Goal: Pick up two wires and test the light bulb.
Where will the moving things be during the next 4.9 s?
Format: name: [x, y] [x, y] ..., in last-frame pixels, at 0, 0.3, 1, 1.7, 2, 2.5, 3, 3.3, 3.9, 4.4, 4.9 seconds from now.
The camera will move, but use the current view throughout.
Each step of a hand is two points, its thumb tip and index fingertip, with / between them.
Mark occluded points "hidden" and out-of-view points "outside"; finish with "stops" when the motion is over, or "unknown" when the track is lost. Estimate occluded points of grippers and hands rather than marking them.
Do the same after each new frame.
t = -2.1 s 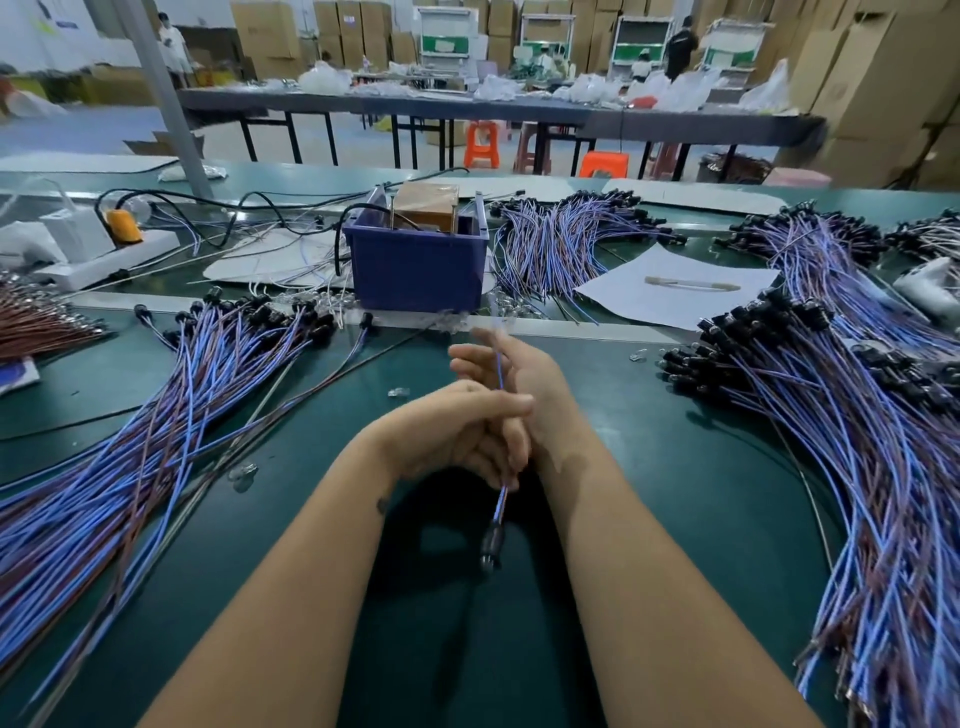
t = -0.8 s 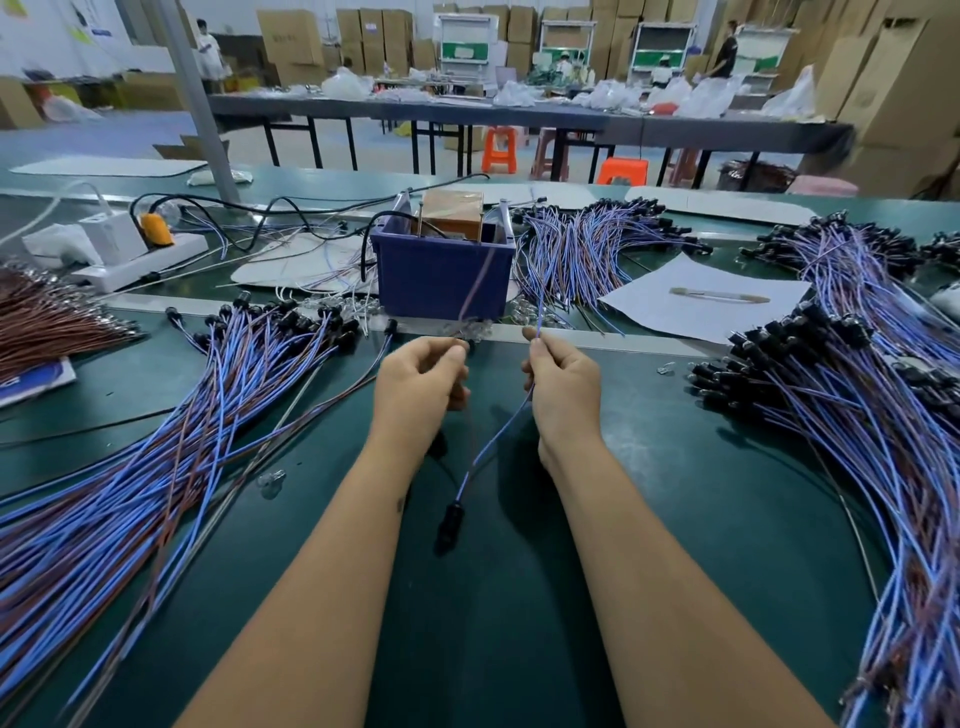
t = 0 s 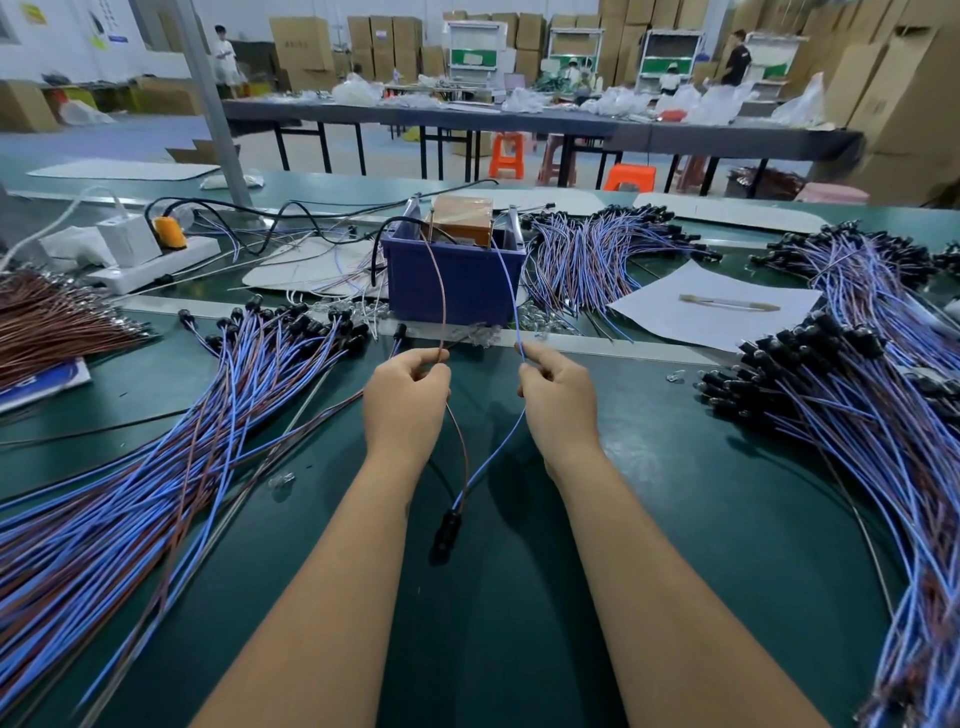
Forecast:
bulb socket with blue and brown wires: [521, 417] [520, 419] [518, 427] [518, 428] [516, 426] [479, 399] [461, 359] [499, 343] [827, 489] hidden hidden
left hand: [439, 365]/[453, 351] [440, 364]/[456, 362] [444, 371]/[449, 390] [446, 371]/[451, 388] [449, 371]/[459, 386] [455, 347]/[473, 363] [429, 344]/[427, 350] [433, 344]/[428, 349] [848, 519]/[853, 523] outside [526, 405]/[545, 421]
right hand: [528, 367]/[512, 338] [525, 368]/[507, 341] [518, 377]/[501, 349] [516, 377]/[501, 349] [517, 369]/[505, 342] [484, 375]/[469, 337] [457, 384]/[446, 346] [545, 332]/[524, 326] [787, 347]/[763, 378] [912, 415]/[910, 396] [546, 371]/[548, 348]

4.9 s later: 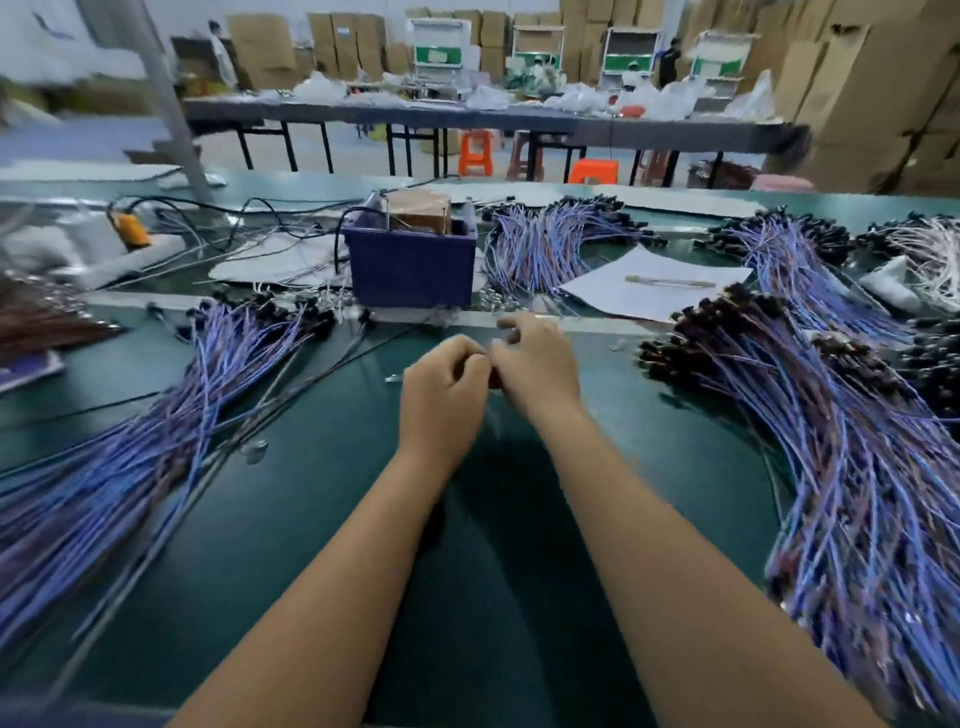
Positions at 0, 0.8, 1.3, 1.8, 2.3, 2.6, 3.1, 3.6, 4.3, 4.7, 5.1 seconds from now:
bulb socket with blue and brown wires: [333, 369] [359, 362] [369, 303] [455, 354] [458, 369] [451, 366] [413, 399] [405, 402] stops
left hand: [475, 367]/[492, 380] [340, 358]/[339, 360] [358, 300]/[366, 301] [467, 332]/[474, 383] [440, 339]/[451, 342] [447, 341]/[451, 343] [391, 324]/[398, 328] [390, 332]/[401, 340] [400, 343]/[407, 350] stops
right hand: [497, 341]/[499, 322] [432, 368]/[417, 372] [442, 349]/[421, 354] [473, 325]/[466, 318] [455, 340]/[453, 325] [451, 342]/[443, 329] [453, 329]/[454, 317] [463, 337]/[456, 323] stops

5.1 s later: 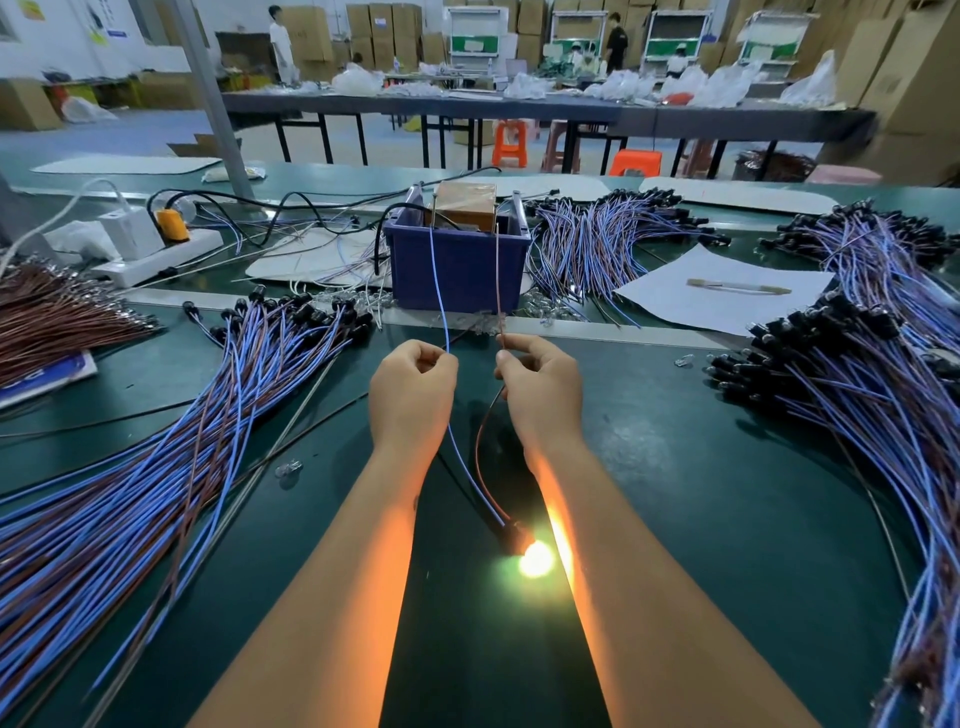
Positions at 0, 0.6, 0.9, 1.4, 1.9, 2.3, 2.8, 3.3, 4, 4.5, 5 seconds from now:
bulb socket with blue and brown wires: [450, 428] [455, 405] [427, 403] [465, 345] [635, 346] [897, 379] hidden hidden hidden hidden hidden
bulb socket with blue and brown wires: hidden hidden hidden hidden hidden hidden hidden hidden [351, 343] [503, 355] [522, 410]
left hand: [445, 355]/[454, 362] [452, 338]/[459, 363] [421, 336]/[431, 355] [405, 331]/[412, 347] [623, 418]/[606, 425] [877, 517]/[944, 487] [689, 472]/[720, 472] [353, 379]/[341, 355] [339, 339]/[339, 332] [501, 365]/[529, 362] [479, 354]/[529, 371]
right hand: [507, 352]/[498, 333] [463, 360]/[441, 338] [425, 398]/[428, 319] [527, 321]/[496, 331] [618, 331]/[597, 369] [861, 318]/[842, 365] [745, 337]/[734, 321] [469, 388]/[459, 383] [469, 384]/[456, 390] [510, 341]/[477, 346] [495, 349]/[486, 344]

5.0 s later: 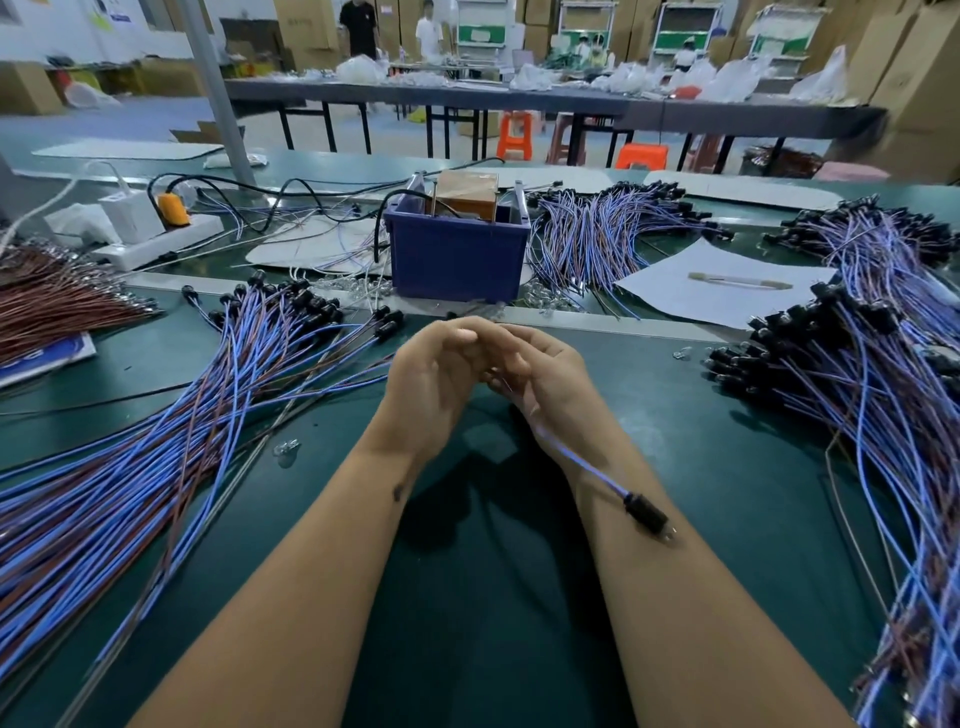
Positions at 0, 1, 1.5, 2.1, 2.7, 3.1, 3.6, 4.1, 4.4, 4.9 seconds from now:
bulb socket with blue and brown wires: [518, 398] [464, 388] [481, 399] [501, 394] [497, 394] stops
left hand: [476, 340]/[525, 357] [462, 345]/[462, 327] [494, 372]/[510, 333] [426, 337]/[433, 330] [431, 341]/[439, 334] [428, 342]/[435, 334] [428, 342]/[436, 333] [430, 340]/[437, 329] [421, 338]/[426, 325] [419, 334]/[424, 321]
right hand: [492, 337]/[484, 331] [475, 351]/[465, 362] [496, 349]/[482, 363] [523, 337]/[515, 328] [511, 334]/[505, 318] stops

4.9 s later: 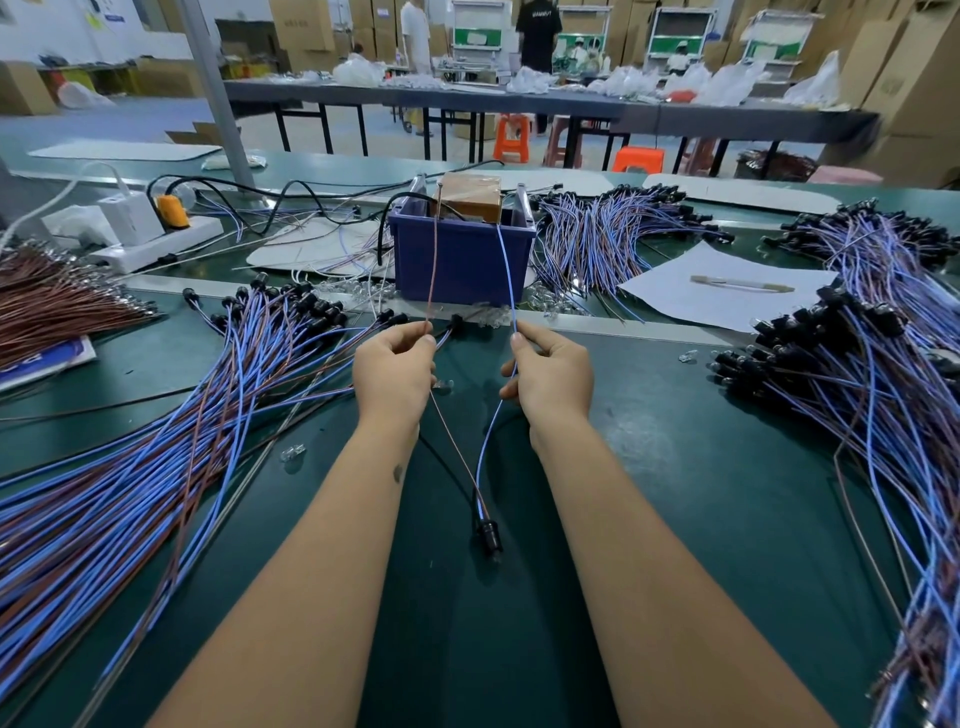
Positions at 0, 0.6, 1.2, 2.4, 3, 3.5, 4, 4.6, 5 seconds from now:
bulb socket with blue and brown wires: [499, 402] [498, 403] [499, 403] [472, 399] [473, 337] [593, 340] [898, 407] hidden hidden
left hand: [425, 337]/[429, 324] [426, 336]/[430, 322] [426, 336]/[432, 322] [460, 332]/[467, 339] [416, 324]/[410, 326] [535, 398]/[539, 401] [905, 504]/[955, 491] [668, 427]/[692, 424] [401, 382]/[410, 354]
right hand: [519, 336]/[516, 316] [520, 335]/[515, 315] [520, 334]/[515, 315] [473, 351]/[479, 285] [526, 308]/[498, 315] [626, 310]/[601, 325] [861, 322]/[862, 379] [710, 340]/[730, 319] [492, 372]/[493, 363]

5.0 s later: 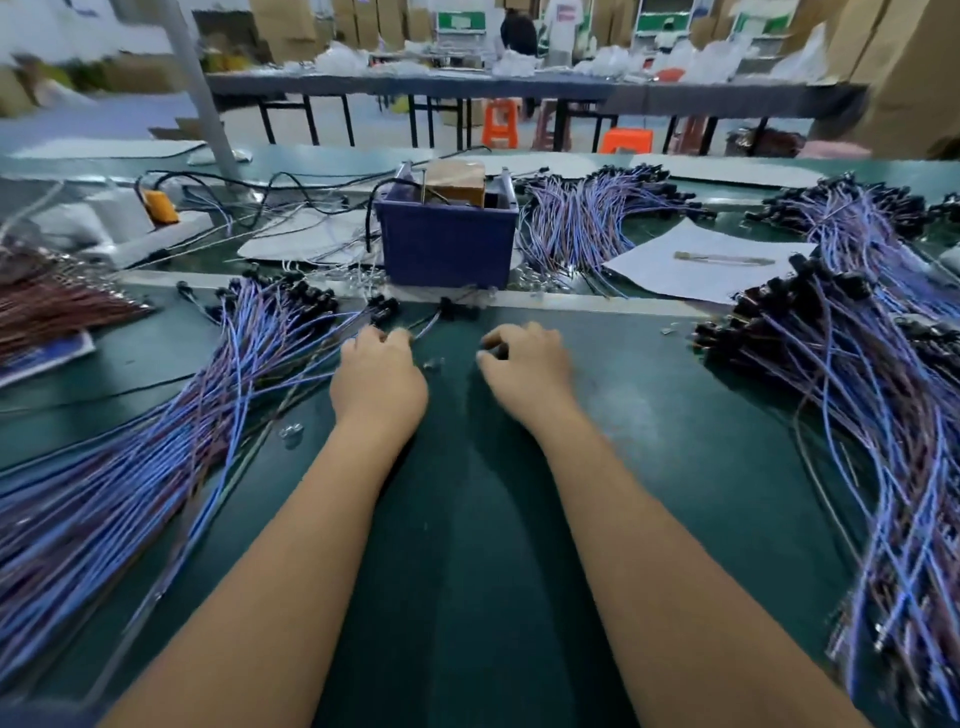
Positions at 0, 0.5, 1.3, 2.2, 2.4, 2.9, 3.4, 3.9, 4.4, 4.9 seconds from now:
bulb socket with blue and brown wires: [408, 342] [417, 342] [429, 305] [509, 333] [490, 355] [500, 367] [498, 363] [491, 359] stops
left hand: [393, 363]/[401, 336] [394, 343]/[397, 335] [414, 304]/[429, 307] [463, 314]/[475, 322] [477, 318]/[486, 310] [447, 316]/[455, 323] [424, 320]/[438, 331] [415, 317]/[430, 324] stops
right hand: [480, 350]/[482, 341] [495, 344]/[482, 350] [493, 342]/[474, 352] [493, 332]/[497, 307] [471, 358]/[472, 344] [494, 328]/[493, 330] [505, 328]/[500, 331] [493, 332]/[487, 333] stops

